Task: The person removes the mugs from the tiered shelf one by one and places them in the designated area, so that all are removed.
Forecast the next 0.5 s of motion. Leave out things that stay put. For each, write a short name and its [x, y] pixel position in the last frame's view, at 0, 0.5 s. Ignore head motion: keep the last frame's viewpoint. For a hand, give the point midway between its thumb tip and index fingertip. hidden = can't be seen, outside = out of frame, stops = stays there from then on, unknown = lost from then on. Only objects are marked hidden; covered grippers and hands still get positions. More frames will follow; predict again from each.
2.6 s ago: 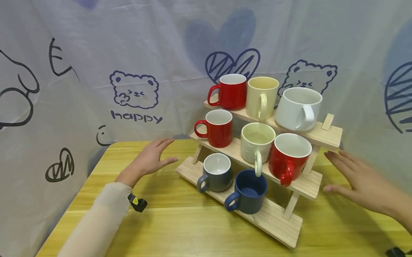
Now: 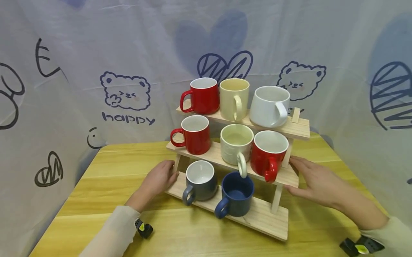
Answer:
wooden tiered shelf: [233, 163] [223, 161]
white mug: [270, 106] [257, 105]
pale yellow mug: [234, 99] [222, 99]
left hand: [177, 166] [169, 170]
right hand: [280, 169] [268, 166]

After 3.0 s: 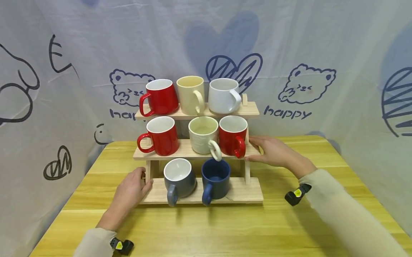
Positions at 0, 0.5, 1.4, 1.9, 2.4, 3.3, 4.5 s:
left hand: [150, 173] [147, 178] [155, 181] [163, 191] [164, 195] [160, 196] [159, 196]
right hand: [243, 147] [239, 146] [238, 147] [237, 145] [238, 145] [238, 116] [224, 101]

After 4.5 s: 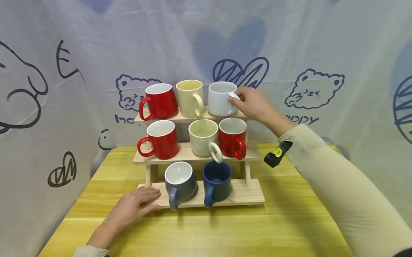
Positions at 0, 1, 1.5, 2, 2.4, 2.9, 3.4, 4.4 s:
white mug: [222, 99] [231, 98] [250, 93] [268, 95] [276, 101] [280, 111] [278, 124] [270, 147]
right hand: [229, 103] [243, 98] [261, 94] [278, 97] [287, 104] [289, 115] [286, 127] [276, 149]

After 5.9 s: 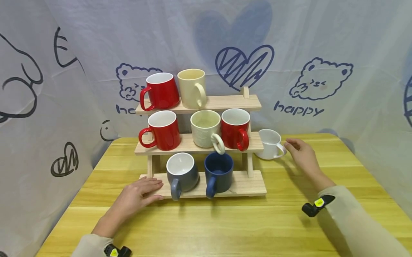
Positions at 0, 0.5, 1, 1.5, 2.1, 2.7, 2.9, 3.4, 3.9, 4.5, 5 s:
right hand: [281, 140] [279, 132] [266, 119] [247, 109] [232, 103] [221, 98] [217, 96] [206, 94] [197, 94] [198, 95] [203, 92]

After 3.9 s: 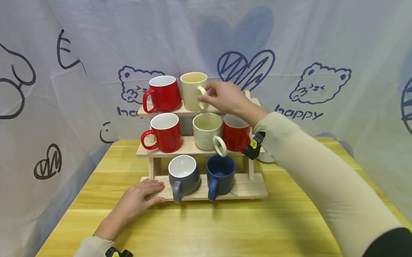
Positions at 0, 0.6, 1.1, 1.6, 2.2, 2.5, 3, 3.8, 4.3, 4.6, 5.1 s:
pale yellow mug: [194, 91] [194, 92] [196, 93] [199, 93] [205, 95] [209, 94] [222, 92] [244, 84] [265, 86] [276, 88] [288, 96]
right hand: [200, 97] [200, 97] [205, 95] [210, 94] [217, 93] [222, 92] [235, 92] [256, 84] [277, 83] [287, 87] [300, 95]

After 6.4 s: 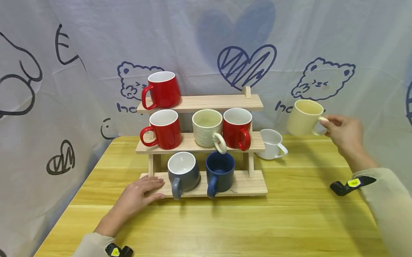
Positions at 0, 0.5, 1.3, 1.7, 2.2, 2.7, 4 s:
pale yellow mug: [305, 118] [303, 128] [296, 140] [294, 144] stops
right hand: [313, 120] [311, 131] [303, 142] [301, 145] [299, 146] [304, 139] [272, 107]

